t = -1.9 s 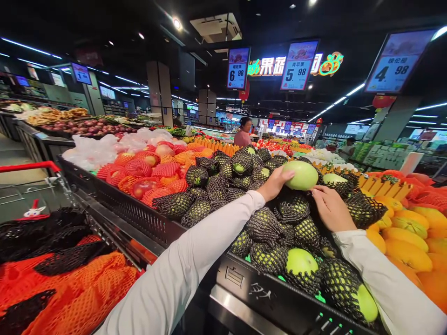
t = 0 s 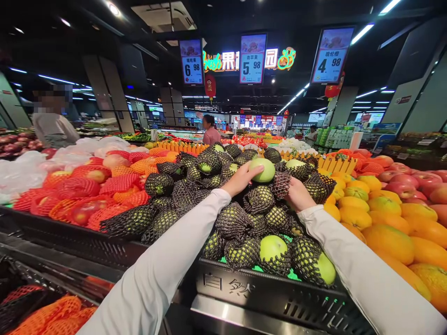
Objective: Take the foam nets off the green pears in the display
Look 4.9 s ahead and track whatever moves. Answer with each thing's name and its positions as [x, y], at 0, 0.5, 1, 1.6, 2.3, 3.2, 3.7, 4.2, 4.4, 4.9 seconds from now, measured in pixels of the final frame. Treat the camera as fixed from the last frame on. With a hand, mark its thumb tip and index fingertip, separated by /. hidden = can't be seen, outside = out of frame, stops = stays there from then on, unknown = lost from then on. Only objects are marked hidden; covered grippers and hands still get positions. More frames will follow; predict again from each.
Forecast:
pale green fruit: [262, 170] [263, 172] [264, 173] [263, 172] [269, 173] [271, 174] [283, 175] [285, 172] [281, 173] [280, 174]
black foam net: [281, 183] [284, 176] [289, 175] [294, 168] [279, 173] [273, 173] [282, 175] [285, 182] stops
left hand: [263, 166]/[262, 167] [268, 174]/[263, 163] [268, 176]/[263, 164] [266, 171]/[262, 168] [277, 204]/[275, 153] [264, 161]/[267, 164] [276, 193]/[281, 175] [277, 196]/[274, 176] [274, 189]/[266, 177] [268, 185]/[264, 180]
right hand: [273, 182]/[275, 179] [292, 164]/[273, 175] [292, 172]/[290, 182] [294, 179]/[295, 184] [265, 188]/[275, 175] [265, 187]/[279, 166] [273, 182]/[285, 171] unknown

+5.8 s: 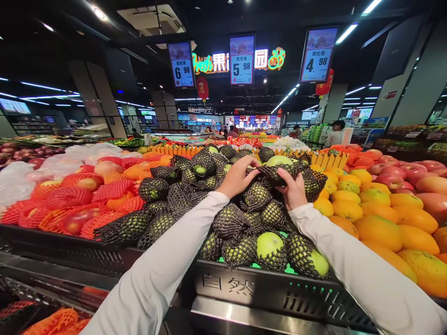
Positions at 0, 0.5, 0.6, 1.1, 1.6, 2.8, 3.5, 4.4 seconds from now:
pale green fruit: [279, 170] [276, 174] [276, 174] [277, 179] [269, 178] stops
black foam net: [279, 176] [276, 178] [275, 177] [278, 183] [269, 182] [273, 178] stops
left hand: [261, 172]/[259, 170] [261, 177]/[263, 170] [259, 172]/[262, 169] [265, 177]/[263, 172] [254, 177]/[247, 176] [265, 178]/[259, 175] [256, 175]/[261, 176] [253, 174]/[253, 174]
right hand: [277, 170]/[284, 167] [283, 166]/[280, 166] [283, 166]/[279, 166] [286, 165]/[278, 166] [276, 170]/[269, 171] [273, 172]/[276, 171] [276, 172]/[281, 169] [277, 168]/[275, 167]

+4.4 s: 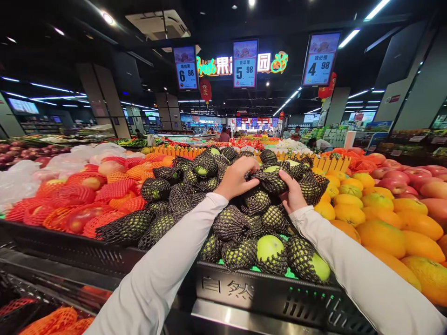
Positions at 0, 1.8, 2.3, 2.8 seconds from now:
pale green fruit: [272, 178] hidden [275, 172] [231, 149]
black foam net: [272, 181] hidden [275, 171] [231, 148]
left hand: [254, 176]/[254, 176] [261, 174]/[260, 161] [271, 194]/[270, 158] [238, 160]/[221, 139]

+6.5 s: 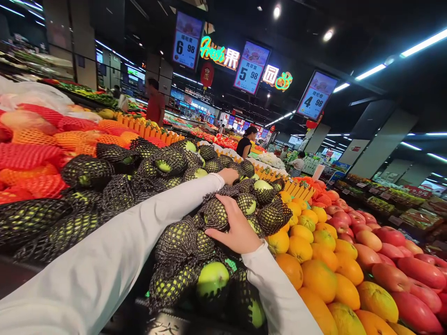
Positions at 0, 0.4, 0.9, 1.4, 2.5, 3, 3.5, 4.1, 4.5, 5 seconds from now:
yellow-green fruit: hidden hidden hidden hidden hidden hidden [252, 170] [210, 140] [215, 176] [200, 166]
right hand: [206, 231]/[215, 196] [207, 232]/[215, 196] [206, 232]/[216, 196] [205, 234]/[216, 196] [204, 229]/[221, 195] [205, 230]/[219, 195] [205, 232]/[217, 195] [206, 235]/[217, 195] [216, 217]/[223, 193] [234, 202]/[232, 197]

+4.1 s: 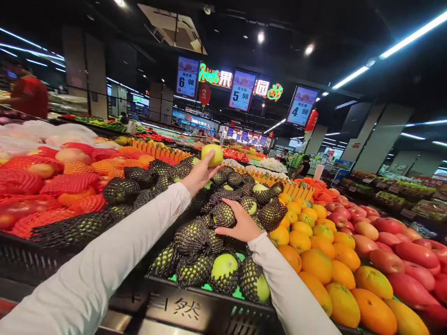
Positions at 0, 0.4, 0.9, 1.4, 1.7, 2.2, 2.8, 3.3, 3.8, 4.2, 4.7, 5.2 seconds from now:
yellow-green fruit: [212, 154] [218, 183] [206, 176] [216, 182] [225, 192] [227, 203] [227, 208] [227, 207] [227, 218] [225, 198] [220, 186] [224, 190]
black foam net: hidden hidden [244, 192] [249, 193] [254, 191] [249, 189] [249, 195] [247, 196] [246, 196] [245, 199] [240, 192] [242, 193]
left hand: [215, 151]/[217, 153] [223, 186]/[220, 181] [206, 170]/[212, 176] [216, 182]/[219, 177] [227, 208]/[230, 183] [225, 215]/[238, 190] [222, 220]/[237, 200] [224, 219]/[236, 200] [225, 231]/[239, 209] [227, 205]/[230, 188] [228, 198]/[220, 175] [221, 195]/[227, 182]
right hand: [215, 231]/[222, 199] [222, 216]/[226, 196] [236, 203]/[234, 200] [247, 198]/[255, 186] [242, 199]/[250, 188] [245, 197]/[240, 194] [242, 198]/[247, 184] [241, 201]/[244, 186] [242, 197]/[242, 201] [242, 205]/[242, 190] [237, 205]/[232, 199] [236, 204]/[234, 195]

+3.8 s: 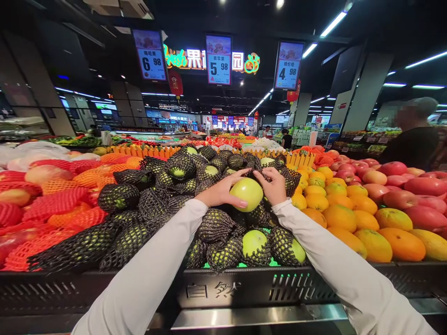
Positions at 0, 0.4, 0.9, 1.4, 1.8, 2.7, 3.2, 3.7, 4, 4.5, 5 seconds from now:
yellow-green fruit: [246, 195] [237, 175] [229, 164] [234, 167] [235, 170] [239, 174] [228, 165] [240, 171] [242, 174] [248, 172] [251, 174]
black foam net: [257, 170] [256, 173] [251, 167] [253, 168] [253, 162] [261, 168] [250, 170] [258, 168] [257, 161] [255, 160] [252, 159]
left hand: [248, 207]/[255, 184] [243, 181]/[239, 165] [242, 174]/[226, 153] [234, 171]/[235, 160] [246, 182]/[235, 160] [250, 182]/[242, 165] [239, 164]/[229, 159] [253, 185]/[241, 160] [254, 190]/[242, 160] [253, 183]/[246, 159] [233, 171]/[228, 164]
right hand: [254, 172]/[255, 177] [256, 179]/[252, 165] [251, 181]/[244, 175] [250, 180]/[246, 172] [253, 183]/[243, 166] [252, 185]/[255, 188] [237, 190]/[241, 197] [241, 186]/[259, 187] [242, 190]/[255, 163] [243, 186]/[260, 162] [246, 190]/[263, 165]

